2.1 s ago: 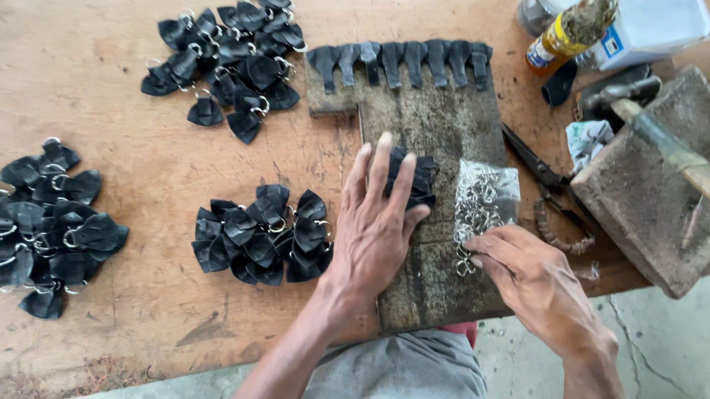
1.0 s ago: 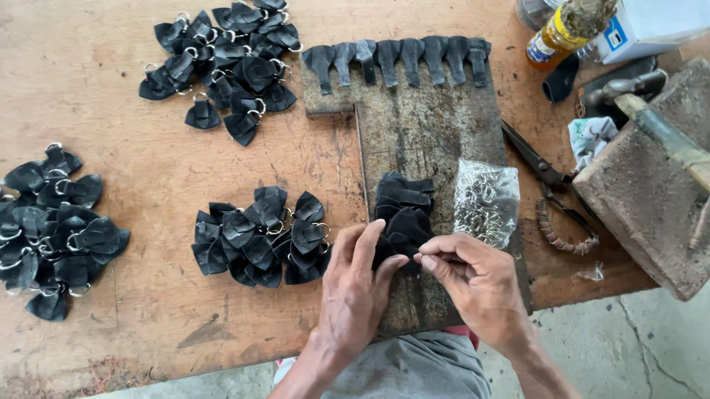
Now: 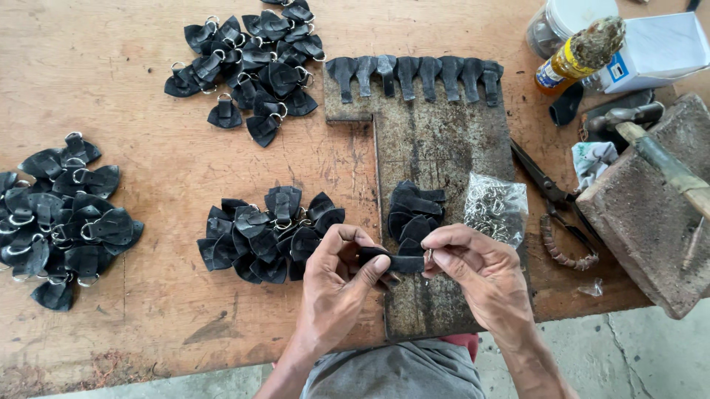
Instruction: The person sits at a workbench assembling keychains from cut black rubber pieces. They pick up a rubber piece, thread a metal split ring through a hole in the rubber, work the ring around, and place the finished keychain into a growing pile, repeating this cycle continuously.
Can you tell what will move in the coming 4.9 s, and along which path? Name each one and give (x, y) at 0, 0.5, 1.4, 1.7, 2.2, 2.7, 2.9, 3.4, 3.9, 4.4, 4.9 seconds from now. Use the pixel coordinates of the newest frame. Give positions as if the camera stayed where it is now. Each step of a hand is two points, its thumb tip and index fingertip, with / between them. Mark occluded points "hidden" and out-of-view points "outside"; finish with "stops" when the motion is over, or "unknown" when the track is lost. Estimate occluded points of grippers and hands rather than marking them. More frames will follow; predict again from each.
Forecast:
black rubber piece: (388, 260) (396, 260) (400, 261) (405, 258) (392, 256) (404, 258) (403, 256) (391, 257) (398, 264) (396, 261) (396, 271)
metal ring: (428, 259) (428, 255) (426, 256) (424, 256) (417, 253) (418, 256) (414, 254) (412, 262) (410, 262) (401, 261) (402, 269)
left hand: (385, 257)/(371, 249) (395, 260)/(378, 249) (411, 272)/(410, 246) (403, 268)/(407, 244) (401, 265)/(399, 242) (401, 271)/(408, 242) (393, 276)/(403, 246) (404, 279)/(411, 242) (404, 282)/(409, 254) (398, 281)/(406, 249) (401, 287)/(407, 255)
right hand: (440, 257)/(434, 244) (429, 269)/(430, 243) (431, 271)/(428, 246) (426, 274)/(425, 245) (419, 270)/(418, 234) (423, 259)/(418, 262) (425, 257)/(416, 261) (415, 263)/(411, 258) (413, 259)/(412, 260) (418, 260)/(413, 257) (414, 276)/(411, 278)

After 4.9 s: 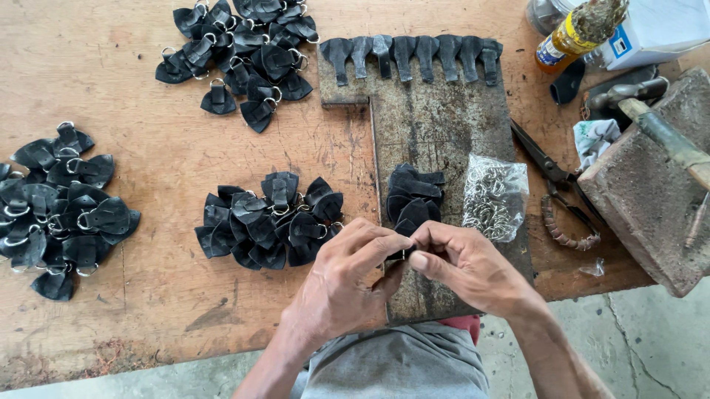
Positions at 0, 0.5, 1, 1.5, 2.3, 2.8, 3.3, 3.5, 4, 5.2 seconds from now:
black rubber piece: (396, 256) (389, 260) (388, 264) (390, 263) (384, 269) (381, 270) (384, 250) (381, 245) (385, 248) (383, 265)
metal ring: (403, 254) (399, 257) (399, 261) (398, 260) (392, 268) (386, 270) (393, 251) (391, 246) (399, 249) (398, 259)
left hand: (401, 271)/(407, 239) (396, 273)/(397, 243) (398, 279)/(392, 261) (410, 272)/(404, 249) (389, 290)/(382, 266) (388, 288)/(370, 266) (384, 272)/(393, 235) (378, 266)/(389, 228) (397, 275)/(396, 238) (400, 276)/(398, 246)
right hand: (415, 261)/(411, 263) (413, 259)/(412, 267) (406, 255)/(414, 262) (413, 255)/(410, 265) (410, 262)/(415, 273) (413, 263)/(420, 274) (422, 247)/(413, 256) (423, 254)/(405, 249) (408, 247)/(407, 251) (406, 251)/(401, 260)

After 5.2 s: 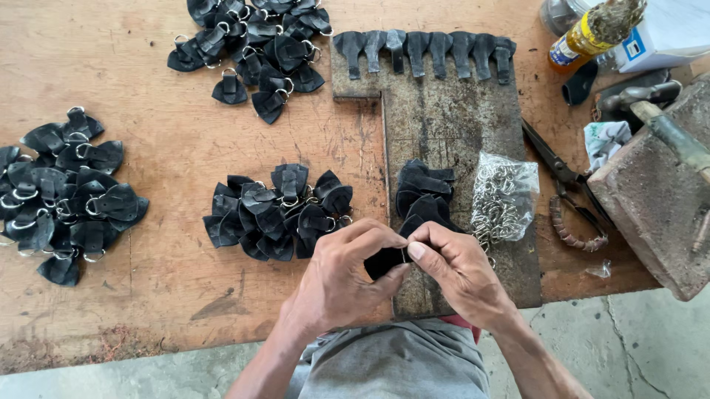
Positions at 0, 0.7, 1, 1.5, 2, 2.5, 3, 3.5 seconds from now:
black rubber piece: (388, 260) (387, 248) (388, 242) (397, 243) (392, 244) (382, 268) (386, 272) (386, 246)
metal ring: (404, 255) (402, 247) (398, 243) (409, 247) (401, 245) (398, 261) (400, 269) (397, 247)
left hand: (406, 272)/(405, 242) (395, 267)/(393, 236) (389, 249)/(388, 232) (396, 248)/(393, 231) (390, 251)/(397, 225) (400, 273)/(394, 253) (399, 282)/(386, 259) (396, 271)/(390, 238)
right hand: (412, 248)/(405, 257) (411, 242)/(405, 252) (412, 270)/(403, 235) (415, 264)/(412, 241) (417, 256)/(409, 246) (411, 262)/(408, 268) (419, 264)/(412, 271) (415, 259)/(408, 260)

